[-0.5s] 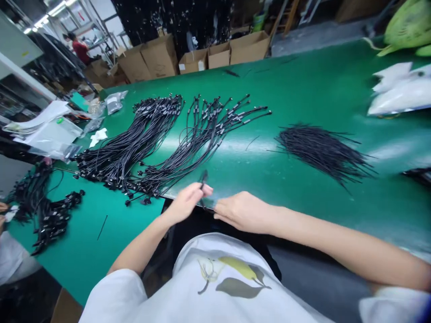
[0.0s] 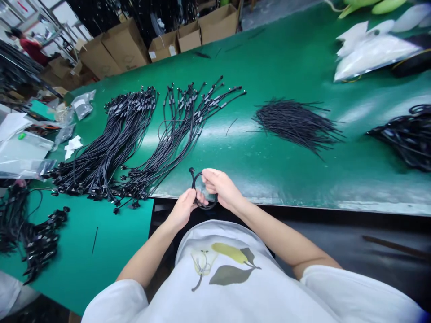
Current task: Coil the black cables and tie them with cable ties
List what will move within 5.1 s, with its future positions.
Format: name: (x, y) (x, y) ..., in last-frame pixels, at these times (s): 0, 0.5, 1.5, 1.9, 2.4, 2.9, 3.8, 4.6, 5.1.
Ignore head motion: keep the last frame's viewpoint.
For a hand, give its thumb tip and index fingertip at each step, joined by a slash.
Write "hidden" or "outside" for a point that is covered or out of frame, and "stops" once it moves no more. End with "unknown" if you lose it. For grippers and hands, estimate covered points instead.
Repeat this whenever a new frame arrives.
black cable: (204, 190) (203, 192) (226, 208) (233, 198) (229, 172) (222, 180) (215, 182) (202, 217) (196, 176)
left hand: (197, 188)/(199, 198) (215, 208)/(220, 208) (227, 206)/(223, 217) (231, 198)/(227, 203) (232, 176)/(229, 185) (224, 186)/(223, 194) (217, 186)/(220, 183) (216, 205)/(212, 209) (184, 168)/(199, 170)
right hand: (201, 170)/(204, 182) (196, 185)/(193, 183) (229, 210)/(227, 204) (238, 194)/(237, 192) (296, 129)/(297, 129) (296, 128)/(294, 128) (218, 188)/(218, 184) (215, 205)/(219, 207) (201, 176)/(205, 184)

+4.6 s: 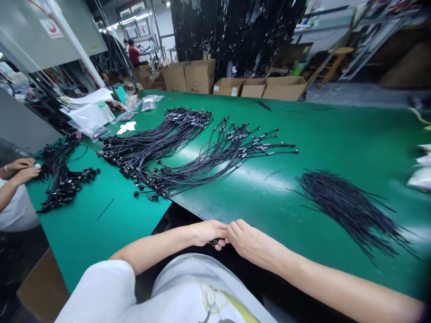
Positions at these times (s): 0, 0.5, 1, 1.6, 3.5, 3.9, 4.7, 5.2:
black cable: (215, 241) (229, 200) (234, 206) (241, 215) hidden hidden hidden hidden
black cable: hidden hidden hidden hidden hidden hidden (193, 188) (203, 191)
left hand: (236, 237)/(230, 239) (223, 187)/(234, 197) (234, 221)/(231, 234) (231, 211)/(237, 232) (179, 175)/(180, 174) (177, 173)/(182, 171) (148, 179)/(152, 182) (180, 202)/(188, 206)
right hand: (235, 237)/(236, 242) (234, 202)/(234, 212) (236, 214)/(237, 221) (242, 217)/(244, 223) unknown

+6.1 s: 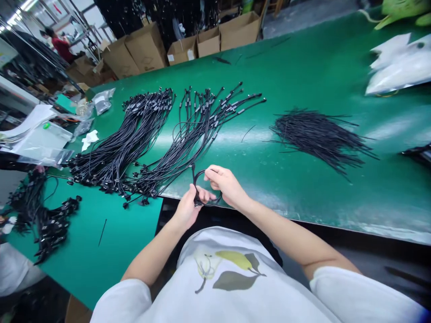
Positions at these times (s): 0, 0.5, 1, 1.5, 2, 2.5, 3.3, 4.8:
black cable: (205, 188) (209, 209) (210, 211) (215, 206) hidden hidden (212, 194) (199, 186)
black cable tie: (248, 133) (248, 133) (248, 133) (248, 133) (248, 133) (248, 133) (248, 133) (209, 183)
left hand: (192, 181)/(199, 196) (216, 212)/(216, 226) (221, 223)/(218, 229) (209, 205)/(213, 217) unknown
right hand: (204, 170)/(208, 180) (212, 177)/(202, 186) (207, 198)/(201, 206) (212, 197)/(209, 183) (226, 239)/(240, 245) (229, 211)/(230, 209) (254, 128)/(250, 128) (211, 184)/(208, 184)

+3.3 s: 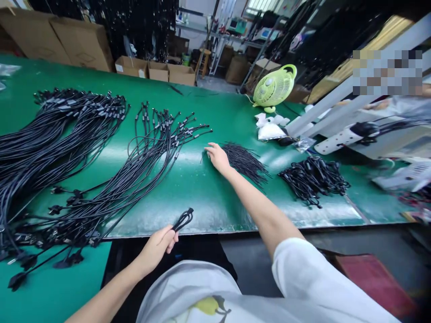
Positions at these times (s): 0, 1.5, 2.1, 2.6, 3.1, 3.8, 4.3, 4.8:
black cable: (181, 222) (167, 214) (177, 215) (166, 256) (176, 214) (167, 217) (171, 228) (172, 227)
black cable tie: (202, 156) (174, 207) (175, 226) hidden hidden hidden hidden hidden
left hand: (175, 227)/(176, 240) (167, 213)/(170, 214) (176, 225)/(178, 213) (174, 238)/(176, 244) (176, 243)/(173, 216) (168, 221)/(177, 210) (164, 211)/(178, 232) (178, 250)/(173, 219)
right hand: (209, 152)/(205, 151) (177, 208)/(173, 209) (178, 230)/(175, 231) (183, 241)/(172, 241) (176, 223)/(171, 227) unknown

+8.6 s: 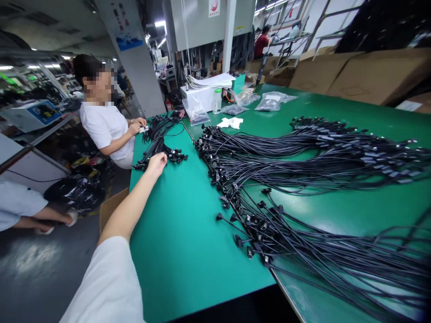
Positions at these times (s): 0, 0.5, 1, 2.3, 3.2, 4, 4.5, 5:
left hand: (164, 148)/(164, 150) (178, 146)/(179, 143) (299, 214)/(303, 212) (309, 276)/(338, 275) unknown

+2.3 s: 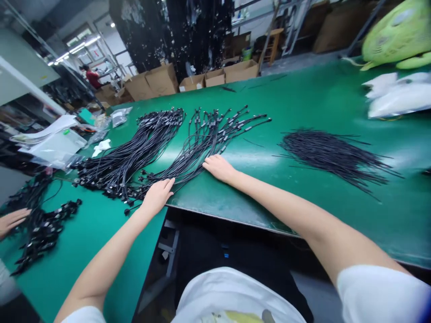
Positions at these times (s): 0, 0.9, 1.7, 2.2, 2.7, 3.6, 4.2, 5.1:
black cable: hidden (208, 204) (218, 209) (215, 223) (230, 236) (238, 251) (210, 202) (221, 209)
left hand: (172, 191)/(176, 180) (197, 201)/(203, 200) (221, 215)/(224, 223) (198, 211)/(209, 225) (239, 253)/(238, 264) (230, 253)/(224, 254) (207, 203)/(208, 214) (214, 217)/(220, 228)
right hand: (207, 166)/(206, 167) (220, 207)/(229, 209) (230, 226)/(236, 232) (218, 199)/(226, 213) (221, 214)/(213, 218) (234, 264)/(244, 264) (220, 173)/(222, 175) (225, 200)/(221, 208)

